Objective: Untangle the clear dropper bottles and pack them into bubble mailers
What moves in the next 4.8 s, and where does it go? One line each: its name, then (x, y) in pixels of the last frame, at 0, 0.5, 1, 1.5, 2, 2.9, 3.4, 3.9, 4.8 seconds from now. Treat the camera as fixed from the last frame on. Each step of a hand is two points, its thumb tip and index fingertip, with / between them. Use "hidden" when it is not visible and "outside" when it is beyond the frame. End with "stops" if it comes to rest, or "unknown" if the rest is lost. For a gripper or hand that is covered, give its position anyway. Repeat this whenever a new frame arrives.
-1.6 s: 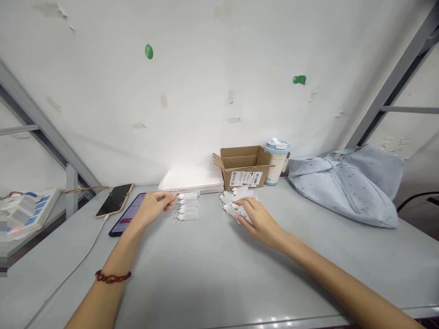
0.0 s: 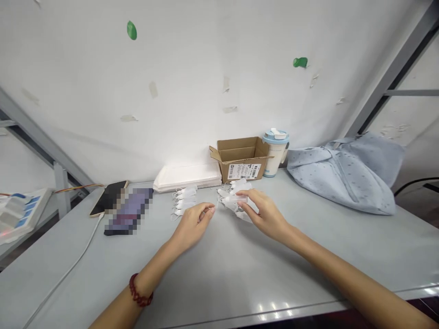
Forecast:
clear dropper bottle with white cap: (233, 201) (232, 204) (232, 205) (232, 205) (232, 206) (230, 211) (229, 208) (227, 212) (185, 193)
left hand: (214, 209)/(216, 210) (217, 216)/(218, 221) (216, 212)/(217, 217) (216, 212)/(217, 216) (215, 213)/(218, 217) (218, 217)/(220, 222) (218, 214)/(217, 217) (217, 213)/(215, 220) (177, 195)/(173, 203)
right hand: (240, 202)/(235, 196) (237, 207)/(231, 201) (240, 204)/(232, 200) (240, 204)/(232, 200) (241, 204)/(233, 201) (239, 210)/(231, 206) (238, 209)/(229, 204) (237, 212)/(227, 207) (229, 210)/(225, 197)

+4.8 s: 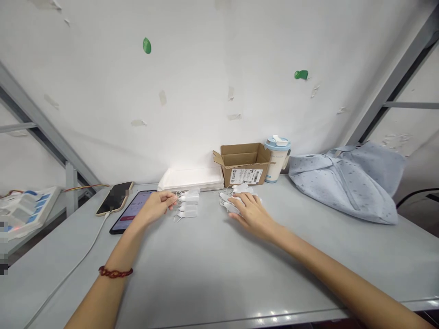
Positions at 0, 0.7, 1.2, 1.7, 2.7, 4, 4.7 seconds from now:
clear dropper bottle with white cap: hidden hidden (237, 206) (233, 209) (233, 213) (232, 212) (229, 214)
left hand: (182, 197)/(177, 205) (178, 196)/(178, 198) (214, 210)/(216, 208) (217, 214)/(219, 219) (219, 219)/(223, 225) (221, 218)/(222, 219) (216, 214)/(214, 221)
right hand: (231, 213)/(228, 201) (224, 202)/(224, 200) (242, 203)/(238, 200) (239, 208)/(235, 205) (238, 211)/(233, 213) (237, 211)/(231, 210) (234, 219)/(229, 208)

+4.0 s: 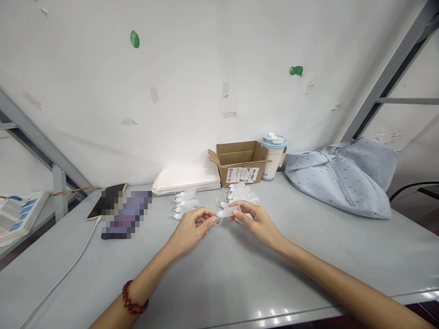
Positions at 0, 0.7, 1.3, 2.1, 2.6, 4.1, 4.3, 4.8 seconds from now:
clear dropper bottle with white cap: (228, 212) (225, 213) (186, 209) (184, 199) (184, 199) hidden hidden hidden
left hand: (217, 218)/(218, 219) (212, 215)/(210, 222) (180, 207)/(170, 217) (176, 201)/(165, 207) (172, 197)/(169, 203) (212, 211)/(212, 223) stops
right hand: (233, 211)/(228, 209) (231, 219)/(226, 207) (230, 225)/(226, 212) (228, 227)/(228, 219) (233, 217)/(227, 214) (237, 205)/(232, 204) (238, 205)/(232, 204) (235, 208)/(233, 207)

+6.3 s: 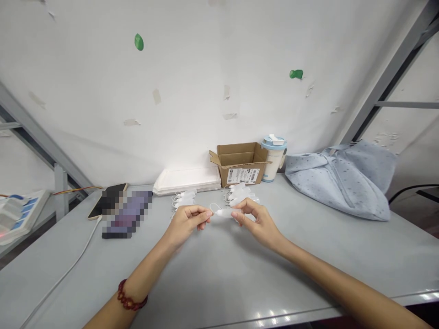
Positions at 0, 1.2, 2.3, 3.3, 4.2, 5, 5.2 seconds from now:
clear dropper bottle with white cap: (226, 213) (187, 224) hidden hidden hidden hidden hidden
clear dropper bottle with white cap: hidden (242, 220) (232, 220) (231, 219) (230, 221) (229, 223) (229, 225)
left hand: (213, 212)/(211, 221) (179, 226)/(165, 236) (210, 222)/(204, 230) (213, 215)/(214, 223) (219, 225)/(219, 229) stops
right hand: (233, 212)/(234, 214) (239, 217)/(243, 218) (234, 224)/(232, 223) (232, 214)/(229, 223) (231, 215)/(229, 224) (230, 218)/(231, 229) (230, 220)/(232, 232)

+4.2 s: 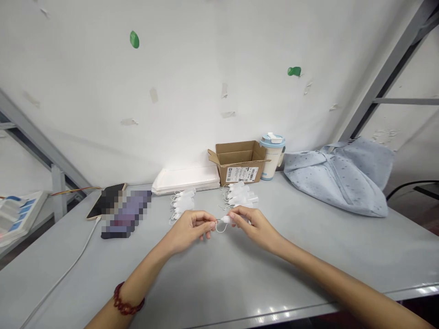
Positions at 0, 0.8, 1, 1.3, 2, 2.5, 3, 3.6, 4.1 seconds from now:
clear dropper bottle with white cap: (229, 219) (228, 221) (228, 223) (228, 228) (227, 230) (227, 230) (227, 228) (213, 229) (184, 224)
left hand: (218, 223)/(218, 228) (218, 223)/(217, 228) (219, 226)/(218, 231) (218, 230)/(220, 236) (219, 233)/(221, 239) (220, 229)/(219, 240) (221, 228)/(217, 239) (200, 227)/(195, 237) (175, 223)/(164, 233)
right hand: (230, 214)/(228, 222) (229, 216)/(230, 227) (229, 218)/(231, 230) (228, 223)/(229, 233) (228, 226)/(228, 235) (227, 224)/(228, 234) (227, 221)/(232, 234) (230, 218)/(229, 222) (242, 205)/(236, 203)

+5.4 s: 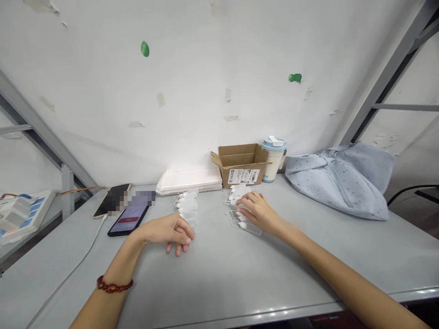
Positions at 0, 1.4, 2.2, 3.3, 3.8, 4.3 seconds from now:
clear dropper bottle with white cap: hidden (230, 212) (229, 214) (228, 224) (228, 225) (224, 227)
left hand: (192, 243)/(194, 244) (214, 215)/(212, 229) (214, 216)/(214, 229) (215, 221)/(211, 235) (216, 223)/(213, 237) (210, 227)/(208, 238)
right hand: (240, 208)/(236, 207) (236, 215)/(233, 208) (236, 217)/(233, 212) (234, 231)/(230, 225) (234, 230)/(231, 225) (230, 233)/(226, 225)

